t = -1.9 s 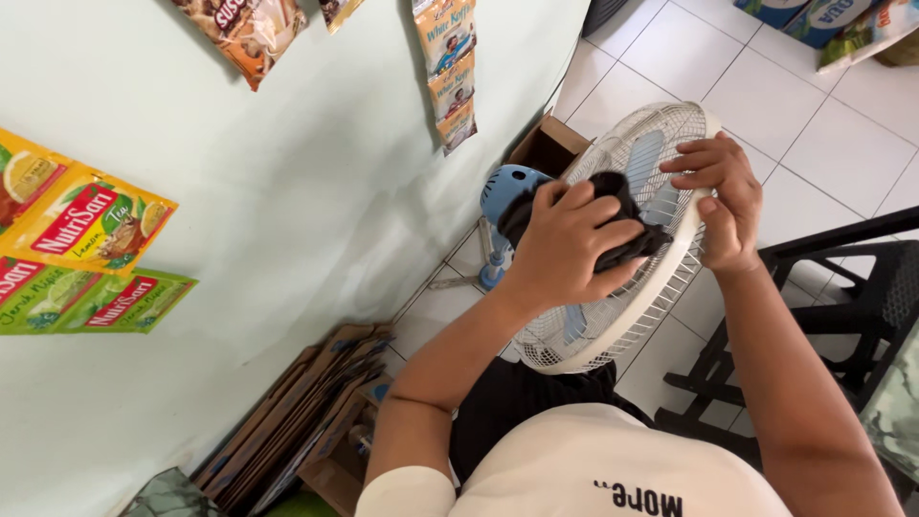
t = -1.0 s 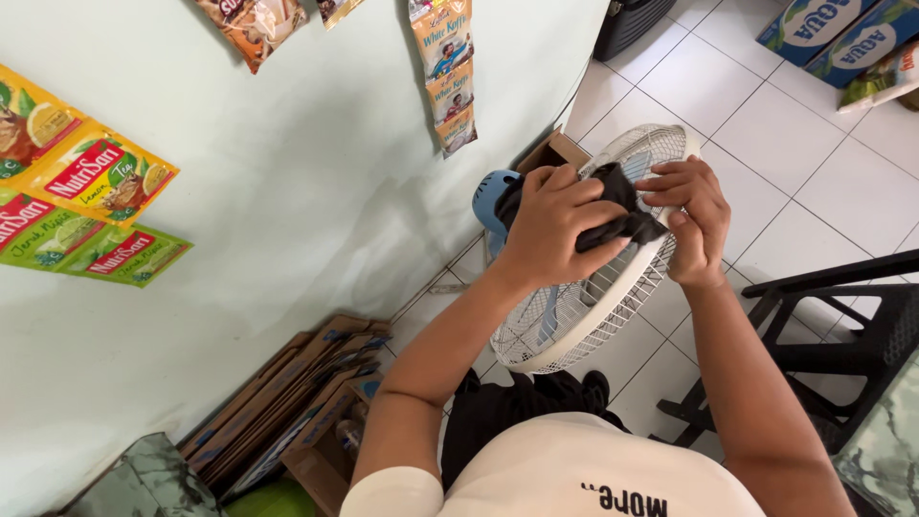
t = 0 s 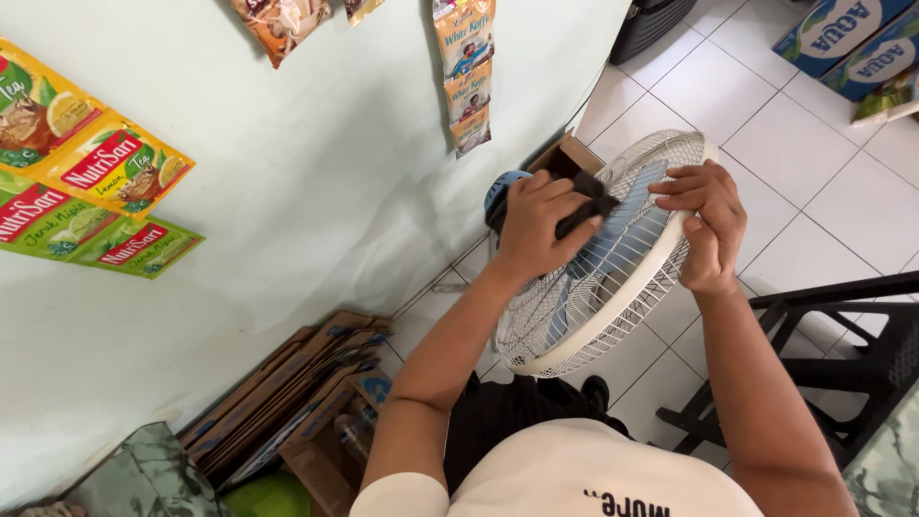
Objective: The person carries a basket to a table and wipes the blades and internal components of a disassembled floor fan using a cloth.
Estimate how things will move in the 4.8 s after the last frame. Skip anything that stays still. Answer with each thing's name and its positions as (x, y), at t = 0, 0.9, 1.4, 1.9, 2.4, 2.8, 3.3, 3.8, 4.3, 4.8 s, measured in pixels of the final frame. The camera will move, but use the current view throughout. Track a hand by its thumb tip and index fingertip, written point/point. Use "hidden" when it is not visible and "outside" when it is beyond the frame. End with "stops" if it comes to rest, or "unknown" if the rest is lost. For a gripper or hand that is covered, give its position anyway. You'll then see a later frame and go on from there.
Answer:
black cloth: (572, 205) (534, 132) (516, 217) (513, 173) (522, 176) (536, 205) (617, 232) (541, 227) (493, 284) (555, 404)
white and blue standing fan: (603, 253) (593, 252) (604, 243) (591, 241) (591, 246) (598, 247) (605, 253) (586, 257) (586, 272) (647, 274)
left hand: (600, 222)/(591, 207) (555, 149)/(539, 133) (549, 252)/(541, 233) (546, 165)/(534, 157) (575, 176)/(565, 167) (573, 192)/(559, 201) (607, 233)/(610, 218) (520, 207)/(533, 205) (464, 280)/(478, 273) (524, 431)/(529, 394)
right hand: (687, 217)/(666, 204) (683, 216)/(666, 205) (697, 214)/(680, 204) (687, 209)/(670, 198) (692, 206)/(674, 194) (698, 201)/(675, 188) (702, 200)/(677, 186) (680, 219)/(660, 202) (684, 217)/(664, 201) (710, 232)/(706, 206)

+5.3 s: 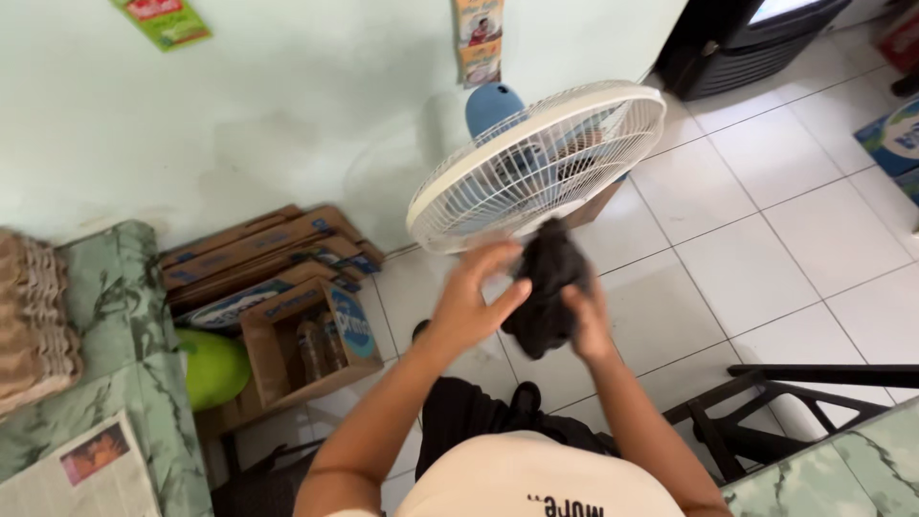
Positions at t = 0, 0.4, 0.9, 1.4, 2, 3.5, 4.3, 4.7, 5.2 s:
black cloth: (547, 287) (651, 180) (547, 240) (558, 228) (558, 217) (558, 236) (600, 207) (531, 248) (521, 253)
white and blue standing fan: (534, 165) (541, 161) (558, 142) (562, 139) (565, 138) (549, 152) (533, 162) (545, 165) (553, 165)
left hand: (523, 288)/(516, 251) (477, 186)/(458, 150) (495, 178)/(478, 149) (492, 171)/(477, 147) (496, 176)/(481, 152) (456, 261)/(434, 213) (491, 232)/(476, 187) (497, 243)/(481, 198) (497, 246)/(481, 200)
right hand: (568, 291)/(572, 252) (662, 189)/(707, 155) (548, 233)/(579, 222) (547, 227)/(583, 206) (539, 226)/(575, 199) (546, 243)/(577, 223) (590, 216)/(635, 212) (520, 251)/(540, 243) (514, 253)/(536, 247)

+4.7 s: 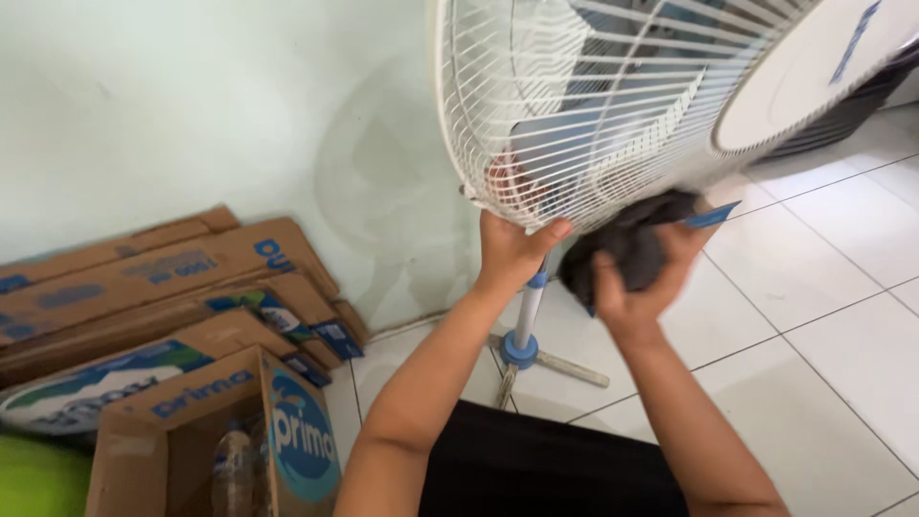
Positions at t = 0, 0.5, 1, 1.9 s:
black cloth: (629, 244) (606, 262) (641, 236) (576, 319)
white and blue standing fan: (646, 93) (661, 93) (663, 92) (650, 112)
left hand: (568, 222)/(531, 149) (566, 230)/(529, 154) (571, 230)/(536, 155) (512, 227)/(520, 201)
right hand: (604, 256)/(654, 227) (587, 268)/(641, 241) (611, 246)/(671, 217) (576, 313)/(594, 284)

